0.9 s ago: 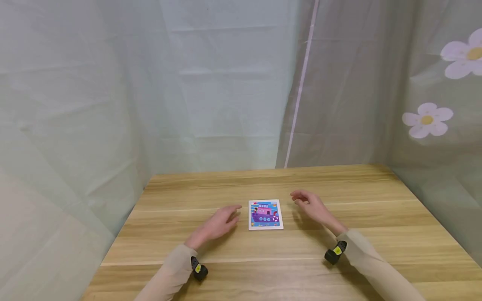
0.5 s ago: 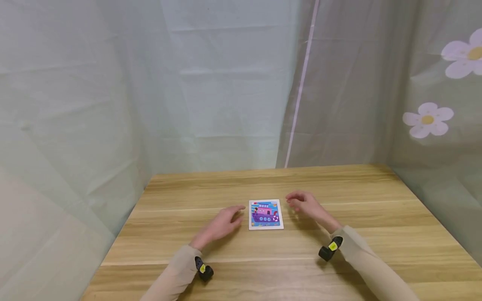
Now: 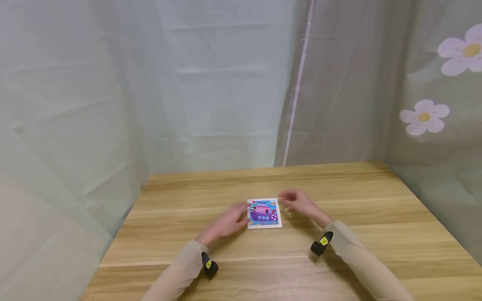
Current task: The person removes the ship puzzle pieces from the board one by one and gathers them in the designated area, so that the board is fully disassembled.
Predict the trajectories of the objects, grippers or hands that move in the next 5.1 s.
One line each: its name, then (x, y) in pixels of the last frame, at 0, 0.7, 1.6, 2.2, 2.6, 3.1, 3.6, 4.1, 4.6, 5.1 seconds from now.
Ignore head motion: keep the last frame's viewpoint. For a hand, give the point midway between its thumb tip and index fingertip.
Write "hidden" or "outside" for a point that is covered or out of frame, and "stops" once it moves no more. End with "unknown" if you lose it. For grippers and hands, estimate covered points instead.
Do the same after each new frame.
light blue sky corner puzzle piece: (272, 204) (272, 204) (271, 205) (271, 204) (271, 204) (270, 203) (272, 202) (280, 200) (286, 198) (290, 196)
left hand: (242, 212) (252, 216) (259, 219) unknown
right hand: (273, 201) (267, 202) (265, 206) (263, 205) (263, 204) (263, 202) (265, 198) (274, 195) (280, 193) (283, 192)

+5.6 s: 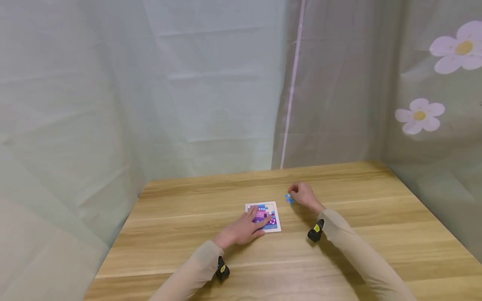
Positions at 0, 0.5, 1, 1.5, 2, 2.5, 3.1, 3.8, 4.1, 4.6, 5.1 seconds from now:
right hand: (282, 193) (278, 193) (268, 198) (262, 200) (261, 202) (260, 205) (259, 207) (256, 208) (257, 211) (260, 204) (264, 201)

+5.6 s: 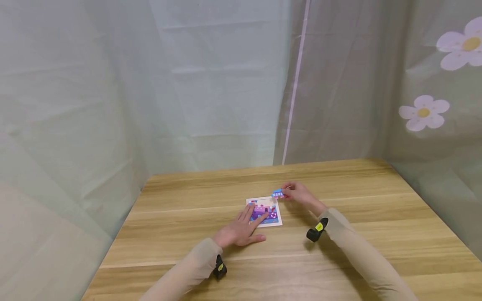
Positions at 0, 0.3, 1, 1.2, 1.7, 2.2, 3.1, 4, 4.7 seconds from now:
blue puzzle piece with ship windows: (277, 194) (282, 193) (295, 190) (298, 190) (304, 190) (305, 190) (306, 192) stops
right hand: (274, 191) (278, 189) (291, 187) (294, 187) (300, 186) (301, 189) (300, 186) (273, 191) (260, 197)

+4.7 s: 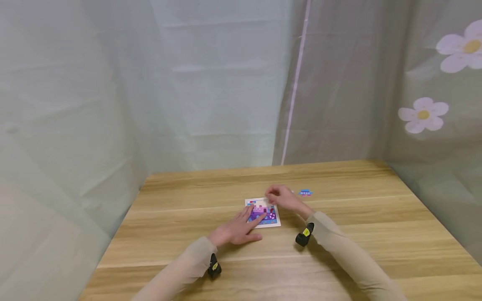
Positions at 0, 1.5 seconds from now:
right hand: (259, 197) (249, 202)

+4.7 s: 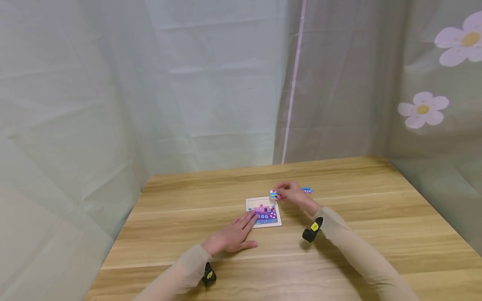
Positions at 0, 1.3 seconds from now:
blue, white and red corner puzzle piece: (273, 195) (308, 188)
right hand: (268, 191) (303, 183)

